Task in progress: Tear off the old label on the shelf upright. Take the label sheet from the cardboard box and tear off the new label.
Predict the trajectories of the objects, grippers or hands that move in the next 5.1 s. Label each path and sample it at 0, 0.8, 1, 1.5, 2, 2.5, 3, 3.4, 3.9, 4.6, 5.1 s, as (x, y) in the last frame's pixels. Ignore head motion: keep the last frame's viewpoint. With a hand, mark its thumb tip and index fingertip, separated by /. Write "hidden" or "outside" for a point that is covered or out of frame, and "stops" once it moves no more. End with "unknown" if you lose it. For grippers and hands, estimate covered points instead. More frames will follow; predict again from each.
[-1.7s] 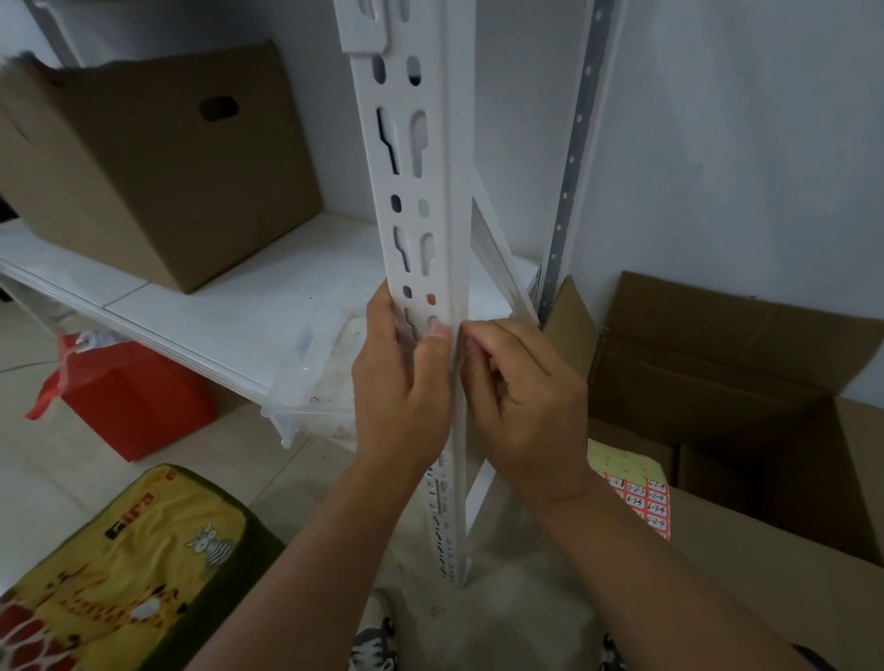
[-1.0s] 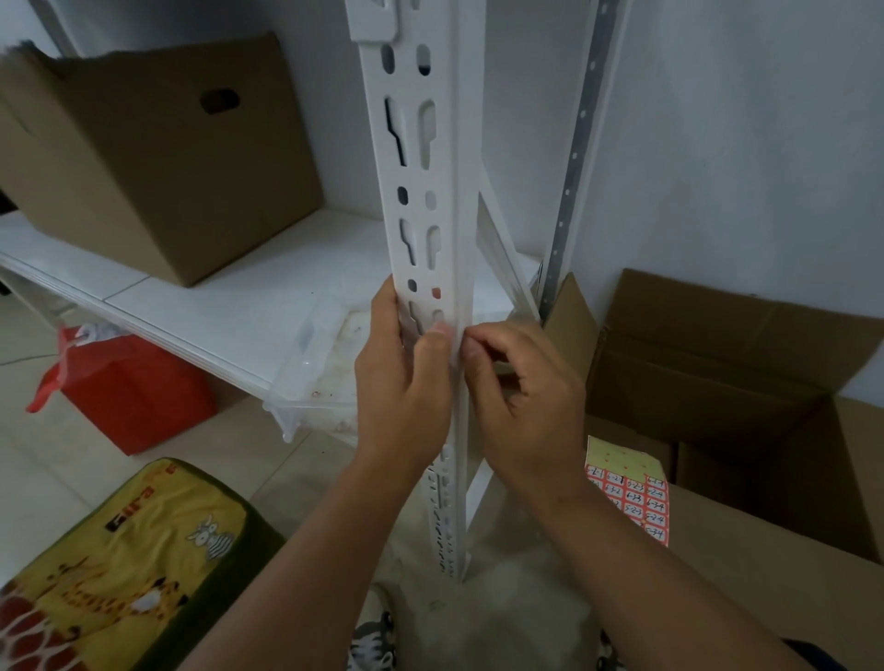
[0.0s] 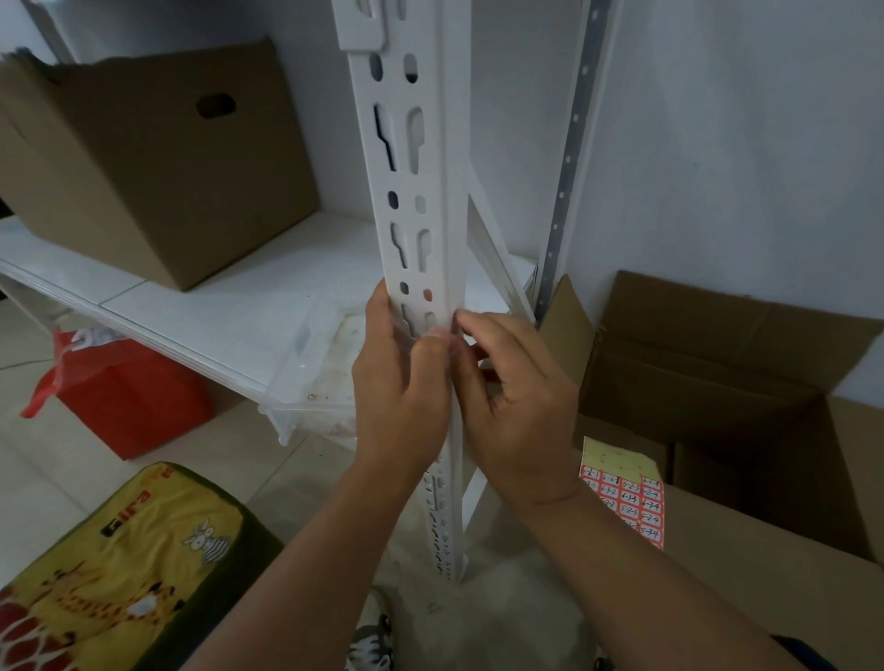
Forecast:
small old red-edged label: (454, 324) (508, 321) (502, 322) (484, 335) hidden hidden hidden hidden hidden hidden hidden
yellow sheet of red-bordered labels: (623, 494) (623, 494) (623, 494) (623, 494) (623, 494) (623, 494) (634, 503) (633, 500) (652, 497) (736, 404) (738, 391)
red-bordered label marked 6-1-4: hidden hidden hidden hidden (661, 487) (661, 487) hidden hidden hidden (761, 370) (769, 348)
left hand: (435, 331)/(427, 291) (481, 293)/(396, 233) (487, 304)/(384, 231) (485, 340)/(370, 235) (571, 391)/(579, 378) (595, 468)/(590, 475) (606, 469)/(606, 471) (603, 464)/(600, 472) (611, 466)/(617, 470) (678, 372)/(659, 350) (632, 360)/(640, 346)
right hand: (453, 341)/(466, 313) (516, 319)/(500, 321) (506, 323)/(494, 318) (486, 332)/(486, 346) (623, 352)/(603, 387) (690, 380)/(673, 426) (644, 486)/(643, 493) (645, 481)/(652, 487) (674, 477)/(667, 480) (763, 389)/(749, 382) (769, 365)/(760, 357)

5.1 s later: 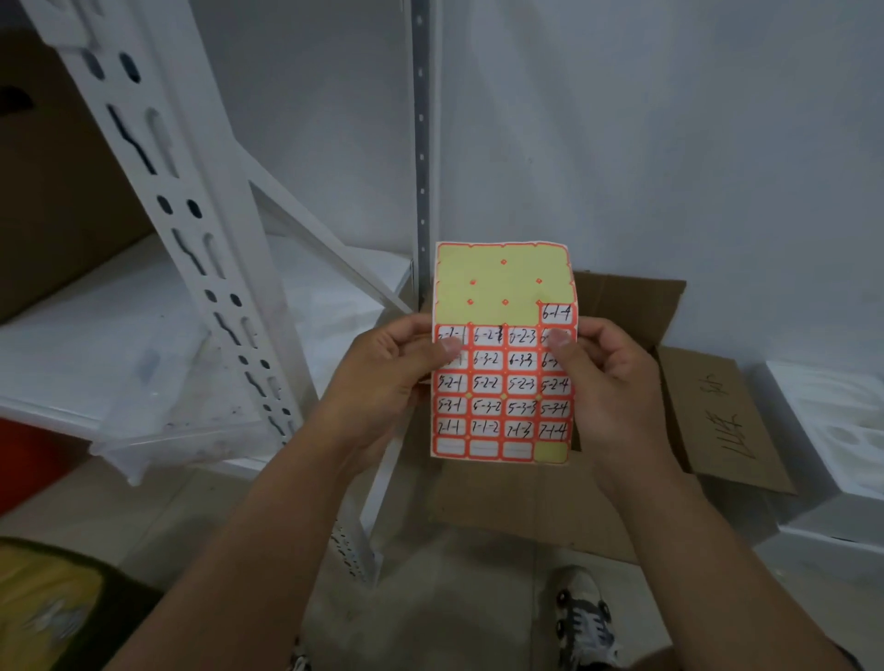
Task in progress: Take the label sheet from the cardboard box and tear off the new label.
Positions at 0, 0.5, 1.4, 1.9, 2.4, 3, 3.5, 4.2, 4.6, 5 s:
yellow sheet of red-bordered labels: (503, 353) (517, 346) (503, 416) (518, 411) (524, 438) (519, 445) (513, 451) (513, 459) (511, 428) (502, 428)
red-bordered label marked 6-1-4: (557, 314) (568, 311) (515, 343) (505, 345) (503, 355) (499, 361) (500, 375) (496, 377) (500, 356) (511, 362)
left hand: (454, 339)/(464, 326) (448, 325)/(453, 311) (492, 357)/(502, 355) (478, 352)/(493, 367) (483, 355)/(499, 381) (490, 355)/(510, 374) (499, 363)/(505, 385) (495, 365)/(495, 386) (487, 353)/(485, 370) (490, 351)/(503, 370)
right hand: (558, 328)/(552, 322) (568, 319)/(567, 316) (526, 355)/(510, 347) (513, 354)/(514, 324) (512, 361)/(511, 341) (502, 374)/(492, 362) (503, 382)/(489, 381) (499, 381)/(493, 392) (526, 350)/(508, 336) (525, 350)/(534, 349)

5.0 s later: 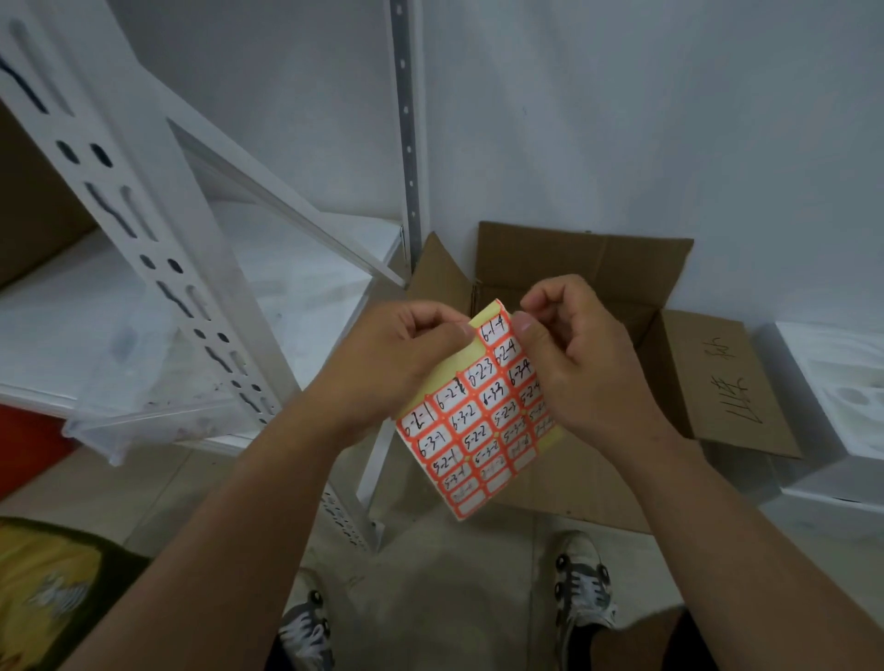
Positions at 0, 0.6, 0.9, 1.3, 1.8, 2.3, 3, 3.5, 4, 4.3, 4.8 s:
yellow sheet of red-bordered labels: (472, 401) (457, 415) (453, 422) (449, 423) (461, 426) (470, 412) (483, 394) (485, 399) (494, 422) (501, 445) (491, 459)
red-bordered label marked 6-1-4: (495, 328) (475, 332) (472, 335) (473, 339) (496, 337) (510, 323) (502, 320) (514, 350) (536, 329) (535, 330) (545, 323)
left hand: (471, 317)/(486, 337) (475, 330)/(488, 345) (475, 330)/(488, 346) (470, 328)/(483, 343) (464, 321)/(480, 311) (459, 319)/(481, 291) (431, 304)/(439, 290) (450, 336)/(458, 324) (470, 392)/(482, 383) (483, 416)/(485, 398) (506, 357)/(500, 350)
right hand: (510, 314)/(519, 313) (474, 343)/(474, 343) (469, 344)/(467, 347) (474, 347)/(468, 344) (492, 326)/(490, 332) (516, 309)/(509, 319) (509, 323)/(493, 352) (520, 349)/(514, 377) (544, 317)/(550, 357) (545, 315)/(549, 351) (552, 318)/(550, 333)

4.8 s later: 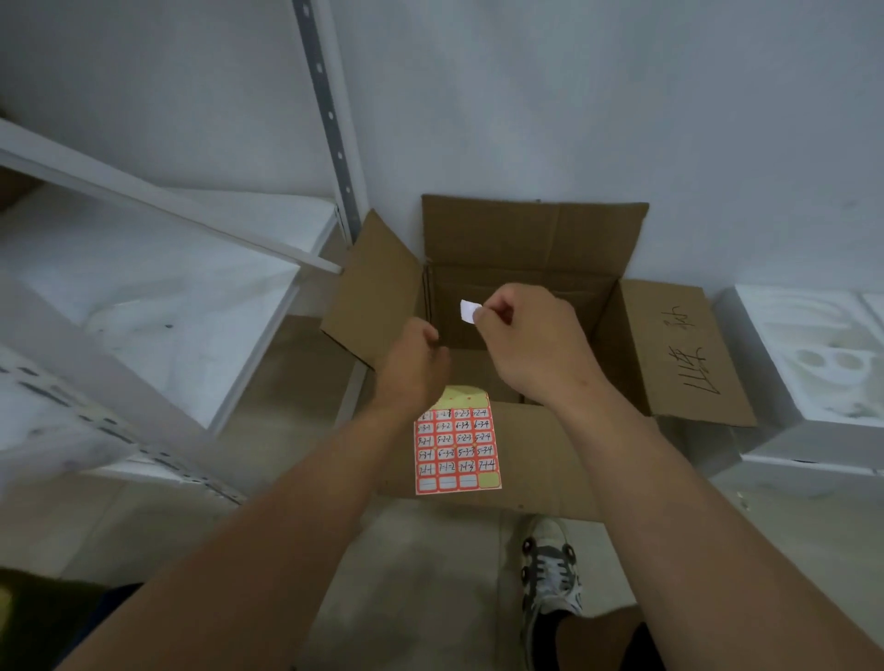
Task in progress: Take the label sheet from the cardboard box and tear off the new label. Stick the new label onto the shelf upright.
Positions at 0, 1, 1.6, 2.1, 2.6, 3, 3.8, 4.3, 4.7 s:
red-bordered label marked 6-1-4: (471, 311) (269, 337) (251, 308) (262, 297) (204, 309) (141, 306) (74, 304) (129, 274) (150, 272)
left hand: (443, 347)/(437, 340) (270, 341)/(277, 322) (238, 327)/(225, 303) (235, 319)/(242, 305) (181, 312)/(187, 319) (129, 330)/(134, 309) (27, 339)/(12, 315) (25, 269)/outside (69, 301)/outside
right hand: (479, 305)/(477, 323) (271, 324)/(258, 345) (260, 308)/(260, 330) (278, 299)/(266, 313) (225, 316)/(213, 314) (166, 307)/(152, 303) (127, 304)/(105, 301) (152, 283)/(121, 287) (172, 281)/(145, 286)

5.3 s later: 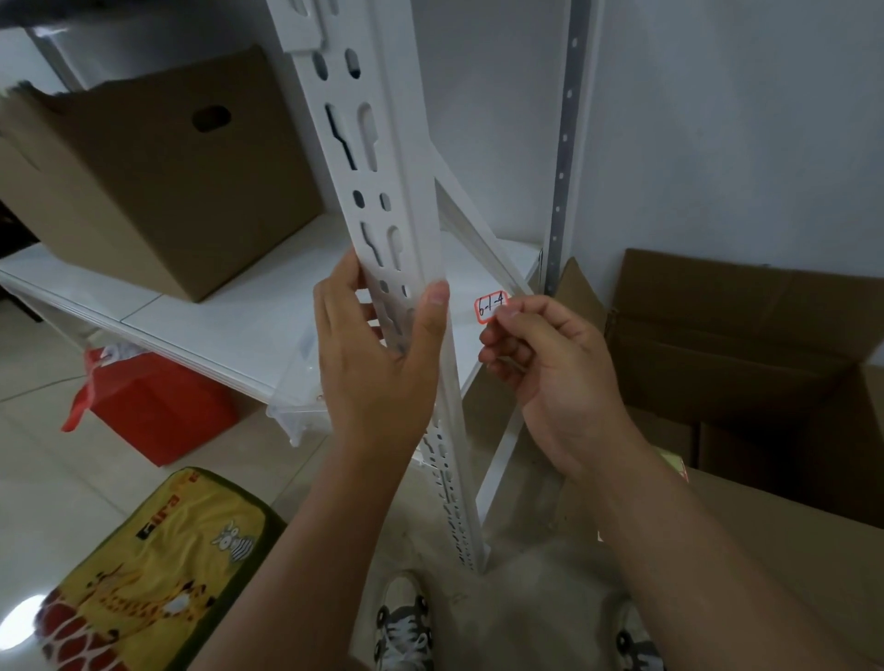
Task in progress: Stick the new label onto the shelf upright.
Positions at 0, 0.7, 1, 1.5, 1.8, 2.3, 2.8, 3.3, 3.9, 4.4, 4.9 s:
red-bordered label marked 6-1-4: (492, 306) (450, 310) (451, 308) (455, 307) (452, 303) (447, 302) stops
left hand: (438, 280)/(374, 252) (430, 323)/(411, 328) (433, 320)/(423, 323) (439, 319)/(431, 328) (438, 317)/(431, 331) (436, 314)/(430, 333) (429, 316)/(417, 333) (435, 304)/(373, 258) (450, 307)/(374, 260) (452, 311)/(376, 263) (456, 296)/(362, 232)
right hand: (498, 312)/(488, 315) (460, 319)/(448, 321) (462, 315)/(446, 317) (461, 316)/(447, 315) (462, 307)/(447, 311) (455, 304)/(446, 313) stops

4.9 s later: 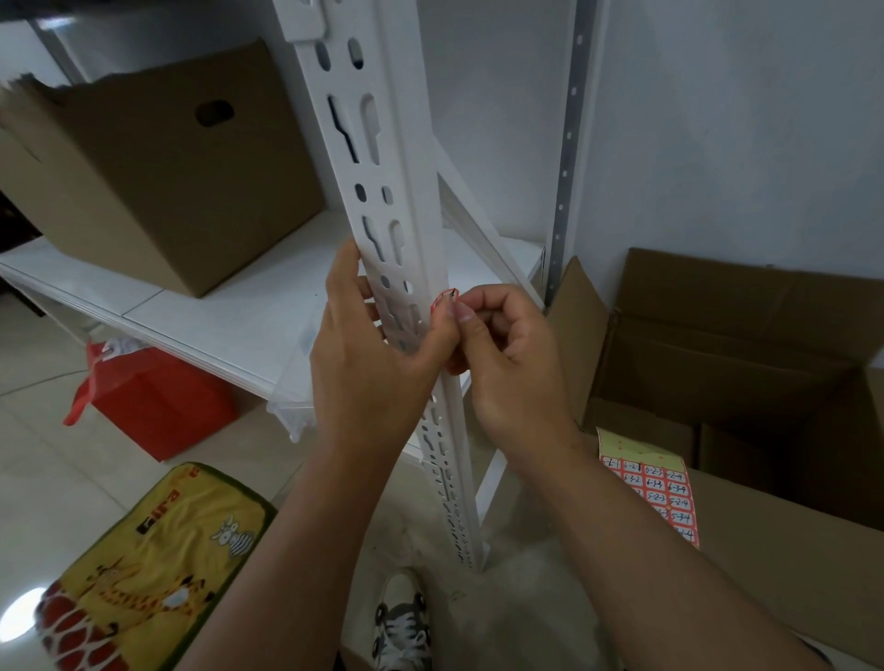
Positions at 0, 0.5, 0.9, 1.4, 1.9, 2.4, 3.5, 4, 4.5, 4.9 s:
left hand: (457, 293)/(364, 227) (463, 292)/(370, 228) (460, 288)/(365, 226) (464, 291)/(376, 230) (444, 299)/(369, 226) (426, 307)/(400, 259) (368, 285)/(397, 251) (334, 278)/(400, 247) (322, 280)/(390, 247) (330, 286)/(393, 247)
right hand: (454, 304)/(449, 308) (468, 311)/(460, 314) (472, 313)/(462, 317) (477, 303)/(454, 314) (447, 291)/(398, 310) (451, 284)/(403, 309) (431, 306)/(408, 317) (444, 291)/(405, 320) (440, 289)/(404, 321) (442, 297)/(407, 315)

